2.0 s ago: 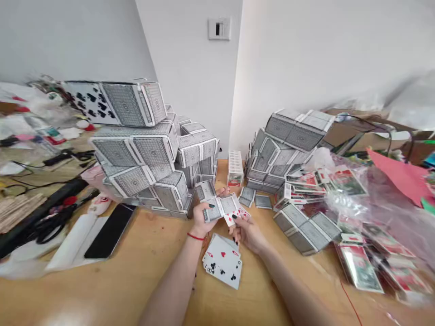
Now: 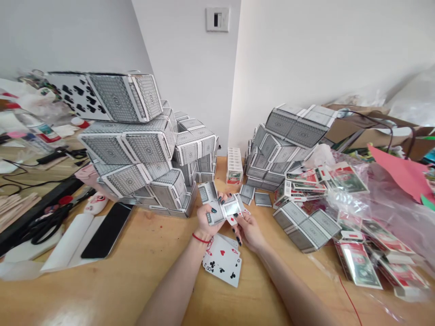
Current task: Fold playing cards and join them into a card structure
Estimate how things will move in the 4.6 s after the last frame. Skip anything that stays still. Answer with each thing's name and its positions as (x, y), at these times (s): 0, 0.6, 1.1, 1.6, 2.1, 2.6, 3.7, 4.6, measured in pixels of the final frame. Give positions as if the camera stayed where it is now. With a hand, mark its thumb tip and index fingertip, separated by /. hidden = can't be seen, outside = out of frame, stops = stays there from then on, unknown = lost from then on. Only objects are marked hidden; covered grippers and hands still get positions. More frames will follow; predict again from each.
joined grey folded-card piece: (219, 204) (214, 202) (218, 206) (227, 201) (234, 191) (234, 190) (232, 191) (225, 186)
left hand: (213, 210)/(217, 201) (209, 207)/(214, 197) (214, 214)/(219, 203) (224, 206)/(233, 201) (238, 207)/(234, 217) (234, 204)/(234, 209) (233, 204)/(232, 197) (212, 195)/(212, 185)
right hand: (235, 215)/(236, 224) (233, 220)/(233, 225) (233, 216)/(229, 222) (241, 206)/(238, 218) (241, 207)/(233, 214) (237, 209)/(229, 221) (240, 208)/(242, 200) (251, 204)/(251, 200)

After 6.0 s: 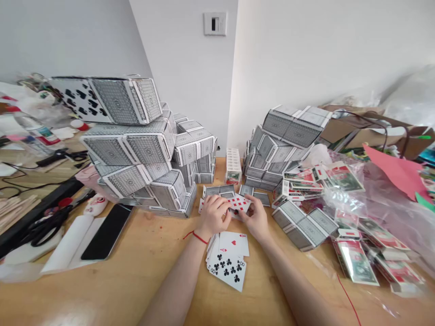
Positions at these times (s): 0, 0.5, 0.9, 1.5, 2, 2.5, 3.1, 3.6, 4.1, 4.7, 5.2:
pair of red cards, eight of diamonds on top: (237, 204) (238, 198) (242, 199) (244, 199) (245, 197) (240, 202) (237, 208) stops
left hand: (228, 211)/(233, 208) (228, 204)/(229, 202) (234, 209)/(236, 208) (227, 204)/(227, 204) (236, 209)/(236, 211) (230, 206)/(230, 195) (233, 206)/(234, 207) (231, 205)/(234, 203) (232, 206)/(235, 204) (229, 203)/(232, 201) (235, 207)/(236, 203)
right hand: (240, 211)/(245, 198) (242, 209)/(250, 195) (242, 208)/(251, 199) (246, 204)/(249, 203) (249, 203)/(251, 202) (243, 211)/(247, 200) (244, 206)/(242, 207) (243, 207)/(243, 209) (243, 207)/(241, 210) (244, 206)/(241, 209) (244, 208)/(243, 216)

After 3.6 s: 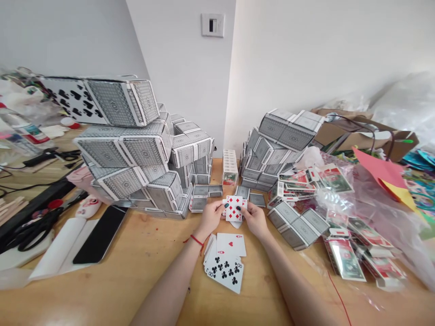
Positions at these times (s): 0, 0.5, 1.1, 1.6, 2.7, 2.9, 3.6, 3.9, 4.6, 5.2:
left hand: (227, 206)/(231, 204) (229, 207)/(232, 205) (226, 205)/(229, 202) (232, 209)/(233, 204) (226, 203)/(225, 216) (230, 205)/(230, 212) (229, 205)/(228, 215) (225, 203)/(225, 209) (227, 205)/(225, 213) (229, 206)/(227, 214)
right hand: (240, 208)/(239, 210) (239, 208)/(238, 211) (241, 207)/(237, 210) (240, 209)/(239, 217) (234, 213)/(236, 220) (239, 208)/(236, 211) (239, 208)/(238, 213) (238, 208)/(235, 211) (240, 209)/(235, 210) (242, 207)/(238, 206)

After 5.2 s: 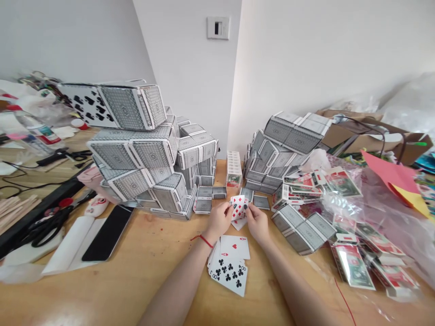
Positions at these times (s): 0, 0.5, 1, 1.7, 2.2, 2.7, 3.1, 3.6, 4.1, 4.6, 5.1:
pair of red cards, eight of diamonds on top: (239, 207) (238, 207) (236, 214) (234, 218) (232, 222) (233, 221) (234, 219) (234, 222) stops
left hand: (232, 208)/(231, 216) (232, 205)/(228, 214) (231, 212)/(226, 221) (243, 220)/(243, 211) (237, 213)/(240, 212) (232, 208)/(234, 205) (230, 209)/(233, 203) (230, 210)/(231, 208) (229, 211)/(233, 209) (231, 212)/(234, 204) (231, 211)/(233, 205)
right hand: (246, 209)/(242, 209) (249, 207)/(245, 204) (245, 215)/(242, 212) (242, 222)/(244, 225) (236, 220)/(233, 217) (239, 217)/(236, 210) (242, 213)/(240, 211) (244, 213)/(243, 217) (244, 213)/(242, 214) (243, 215)/(242, 209) (244, 215)/(240, 214)

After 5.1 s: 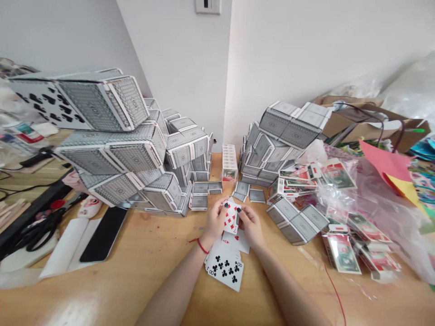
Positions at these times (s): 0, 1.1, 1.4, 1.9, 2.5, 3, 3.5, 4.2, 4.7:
left hand: (226, 207)/(229, 201) (224, 209)/(227, 207) (228, 207)/(229, 207) (229, 209)/(230, 211) (225, 210)/(228, 206) (226, 211)/(230, 210) (224, 210)/(228, 210) (229, 209)/(233, 205) (229, 205)/(233, 205)

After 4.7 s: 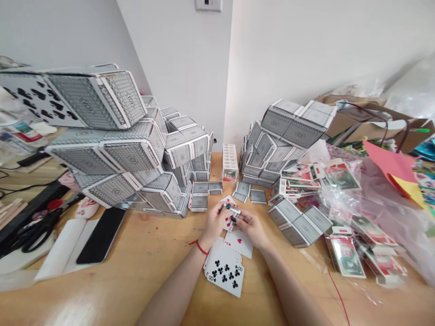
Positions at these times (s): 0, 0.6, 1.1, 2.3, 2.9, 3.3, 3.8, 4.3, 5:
pair of red cards, eight of diamonds on top: (230, 218) (232, 218) (230, 220) (230, 220) (233, 207) stops
left hand: (230, 206)/(234, 206) (230, 209)/(236, 208) (231, 210)/(235, 210) (233, 211)/(235, 209) (231, 209)/(228, 198) (232, 211)/(231, 208) (233, 211)/(231, 210) (235, 213)/(232, 214) (232, 217)/(231, 214)
right hand: (234, 219)/(230, 212) (244, 211)/(233, 217) (238, 216)/(231, 218) (236, 217)/(230, 214) (241, 210)/(237, 207) (241, 209)/(239, 209) (246, 210)/(238, 210) (242, 211)/(238, 213) (241, 212)/(239, 214)

